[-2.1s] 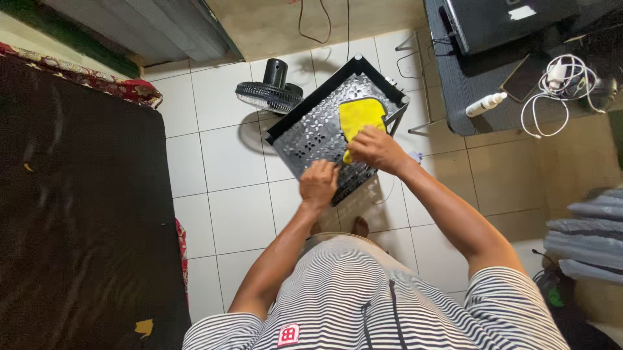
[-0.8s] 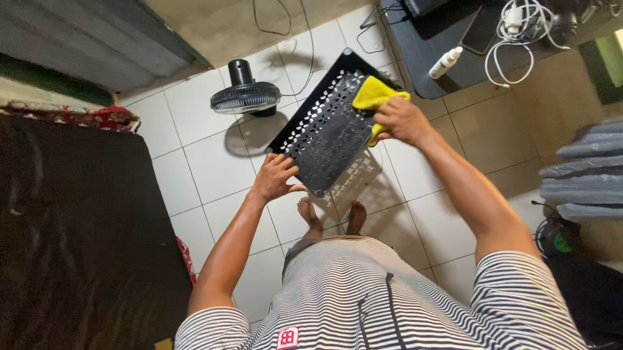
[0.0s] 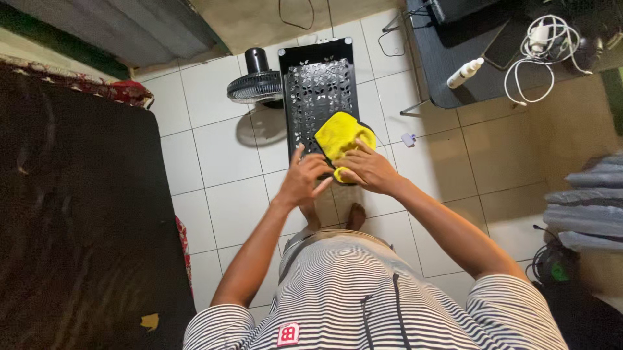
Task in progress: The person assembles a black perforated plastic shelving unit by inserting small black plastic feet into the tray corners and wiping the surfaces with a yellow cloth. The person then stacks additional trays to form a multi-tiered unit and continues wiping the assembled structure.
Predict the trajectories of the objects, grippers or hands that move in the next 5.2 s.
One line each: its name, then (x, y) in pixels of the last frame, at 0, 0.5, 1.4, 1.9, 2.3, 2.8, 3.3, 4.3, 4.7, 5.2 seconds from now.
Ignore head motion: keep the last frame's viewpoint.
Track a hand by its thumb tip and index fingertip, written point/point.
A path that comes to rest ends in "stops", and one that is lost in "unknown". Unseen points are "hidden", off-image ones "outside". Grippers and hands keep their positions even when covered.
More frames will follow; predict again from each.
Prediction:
black perforated plastic shelving unit: (320, 105) (320, 113) (344, 118) (372, 118) (372, 145) (376, 144) (379, 145) (379, 144) (367, 138) (357, 135)
yellow and grey cloth: (344, 139) (335, 153) (359, 163) (399, 153) (372, 156) (414, 161) (382, 159) (423, 168) (471, 187) (447, 204)
left hand: (326, 180)/(326, 169) (298, 160)/(306, 155) (333, 185)/(325, 168) (329, 131)/(321, 123) (333, 174)/(326, 169) (321, 173)/(316, 171) (319, 174)/(319, 171) (368, 183)/(344, 168) (457, 163)/(425, 157) (423, 154)/(410, 147)
right hand: (342, 174)/(336, 161) (324, 186)/(321, 178) (352, 195)/(343, 186) (387, 190)/(387, 178) (336, 177)/(336, 171) (393, 185)/(393, 184) (365, 190)/(363, 176) (437, 186)/(433, 173) (508, 203)/(502, 195) (480, 204)/(467, 190)

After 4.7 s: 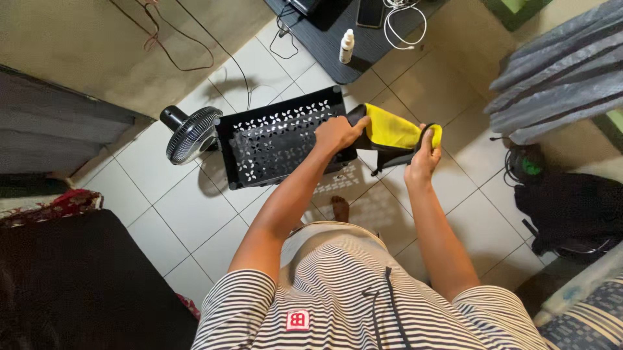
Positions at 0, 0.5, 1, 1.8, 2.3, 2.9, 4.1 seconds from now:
black perforated plastic shelving unit: (285, 137) (278, 138) (263, 158) (259, 188) (276, 195) (267, 164) (201, 148)
yellow and grey cloth: (397, 134) (391, 157) (355, 172) (305, 182) (320, 191) (310, 164) (284, 128)
left hand: (369, 121)/(345, 128) (342, 126)/(330, 126) (292, 154)/(286, 157) (208, 197)/(211, 206) (214, 181)/(223, 189) (251, 229)/(243, 217) (234, 179)/(237, 168)
right hand: (431, 133)/(425, 128) (418, 144)/(400, 137) (359, 153)/(348, 153) (299, 187)/(307, 180) (314, 195)/(321, 184) (301, 167)/(311, 160) (291, 123)/(287, 109)

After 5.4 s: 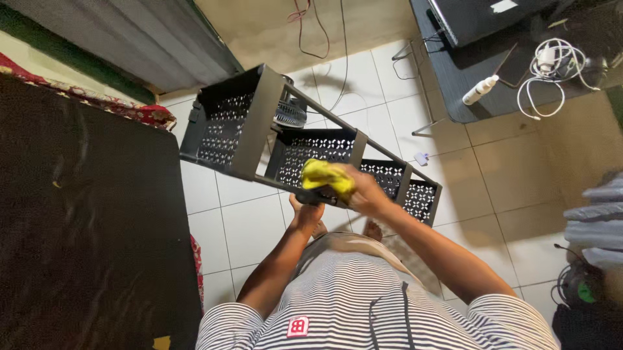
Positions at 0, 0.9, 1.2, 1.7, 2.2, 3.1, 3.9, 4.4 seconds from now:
black perforated plastic shelving unit: (307, 151) (305, 167) (301, 164) (304, 165) (306, 155) (301, 155) (292, 183) (295, 188)
yellow and grey cloth: (325, 181) (338, 132) (315, 116) (422, 93) (325, 198) (360, 178) (386, 174) (326, 150)
left hand: (296, 186)/(310, 178) (302, 192)/(313, 186) (302, 194)/(310, 188) (296, 190)/(308, 177) (292, 186)/(309, 178) (292, 180)/(299, 168) (278, 207)/(293, 197) (281, 211)/(295, 202)
right hand: (337, 186)/(328, 169) (351, 145)/(341, 111) (318, 131)/(320, 97) (424, 113)/(435, 94) (343, 212)/(328, 196) (369, 191)/(366, 184) (402, 170)/(400, 166) (325, 163)/(326, 147)

